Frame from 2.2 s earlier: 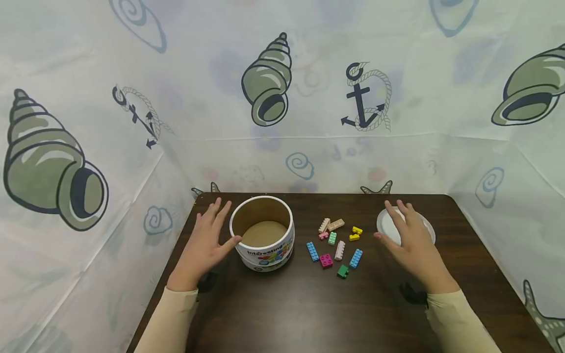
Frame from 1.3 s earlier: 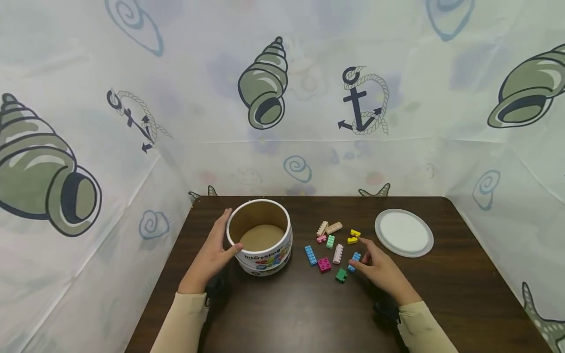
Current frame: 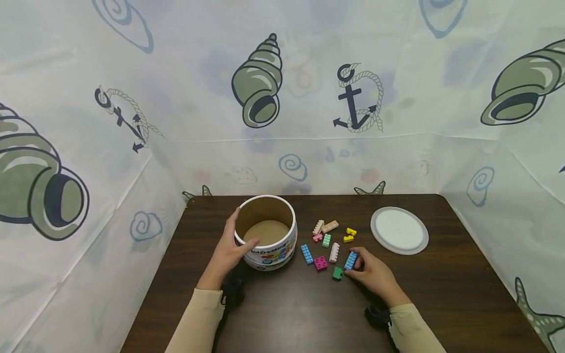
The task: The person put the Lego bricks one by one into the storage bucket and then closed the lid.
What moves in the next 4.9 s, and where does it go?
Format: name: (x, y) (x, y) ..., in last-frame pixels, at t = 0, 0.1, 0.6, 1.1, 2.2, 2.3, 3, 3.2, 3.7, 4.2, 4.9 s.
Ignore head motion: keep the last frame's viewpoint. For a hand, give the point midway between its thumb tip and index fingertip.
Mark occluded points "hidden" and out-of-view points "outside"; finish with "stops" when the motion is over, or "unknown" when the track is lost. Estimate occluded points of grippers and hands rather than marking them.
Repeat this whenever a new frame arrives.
blue Lego brick: (350, 261) (351, 260) (352, 253) (338, 233) (278, 180) (273, 180) (268, 194) (268, 194) (271, 225) stops
right hand: (340, 260) (339, 259) (342, 251) (329, 232) (270, 181) (265, 180) (259, 195) (259, 194) (260, 196) (275, 203) (322, 212)

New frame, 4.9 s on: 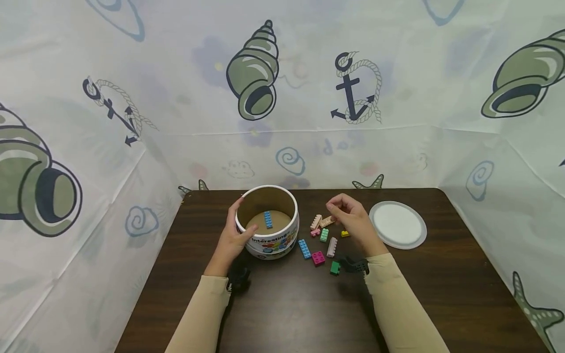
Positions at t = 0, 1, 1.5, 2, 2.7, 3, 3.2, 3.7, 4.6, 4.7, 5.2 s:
small yellow Lego brick: (345, 233) (345, 233) (345, 233) (345, 233) (347, 237) (348, 232) (347, 231) (348, 229) (338, 201) (332, 197) (303, 192)
right hand: (320, 206) (341, 228) (339, 232) (338, 232) (338, 237) (340, 232) (340, 231) (341, 229) (333, 200) (328, 195) (300, 189)

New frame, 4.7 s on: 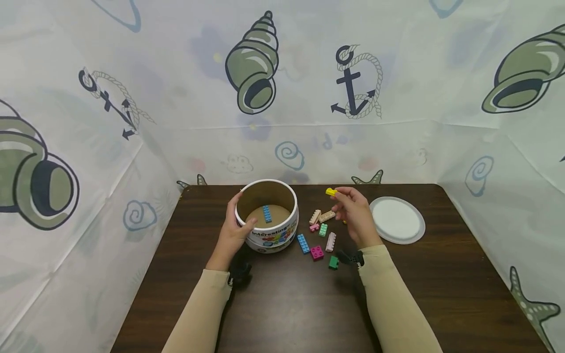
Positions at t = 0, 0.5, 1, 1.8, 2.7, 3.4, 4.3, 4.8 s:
small yellow Lego brick: (331, 192) (302, 187) (284, 186) (267, 187) (278, 222) stops
right hand: (327, 191) (299, 185) (282, 183) (265, 183) (267, 186) (289, 191) (343, 213) (343, 218)

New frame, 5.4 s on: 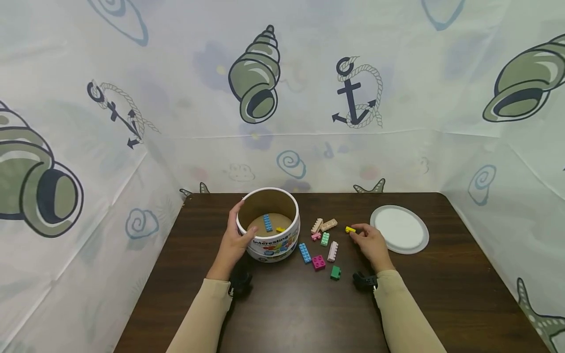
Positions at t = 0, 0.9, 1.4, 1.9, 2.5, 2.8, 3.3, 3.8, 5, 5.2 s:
small yellow Lego brick: (350, 229) (349, 229) (353, 233) (356, 231) (355, 224) (359, 223) (339, 214) (312, 207) (277, 192) (275, 190)
right hand: (343, 230) (344, 230) (347, 229) (349, 224) (347, 224) (352, 222) (332, 210) (307, 202) (274, 190) (271, 189)

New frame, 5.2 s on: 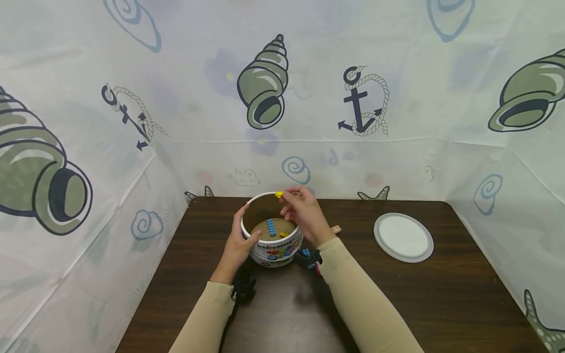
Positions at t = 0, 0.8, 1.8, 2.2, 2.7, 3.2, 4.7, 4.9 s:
small yellow Lego brick: (280, 194) (275, 232) hidden hidden hidden hidden hidden hidden
long beige Lego brick: (336, 229) (336, 229) (336, 229) (336, 229) (336, 229) (336, 229) (343, 223) (347, 223)
right hand: (276, 193) (272, 193) (290, 197) (315, 201) (330, 212) (333, 220) (339, 225) (342, 222)

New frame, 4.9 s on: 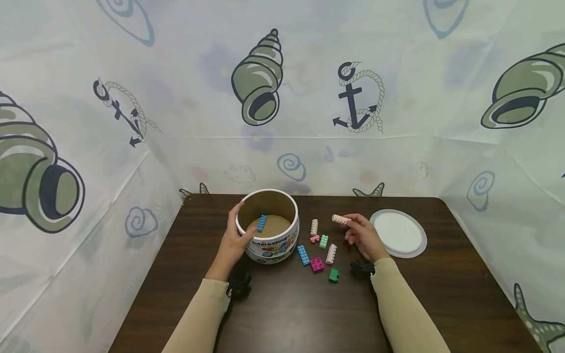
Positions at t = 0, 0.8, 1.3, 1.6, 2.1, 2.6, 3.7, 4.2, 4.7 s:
long beige Lego brick: (342, 220) (353, 217) (347, 208) (337, 205) (327, 193) (300, 189) (271, 192) (267, 206) (254, 223)
right hand: (337, 218) (352, 214) (344, 210) (336, 203) (327, 190) (301, 186) (270, 186) stops

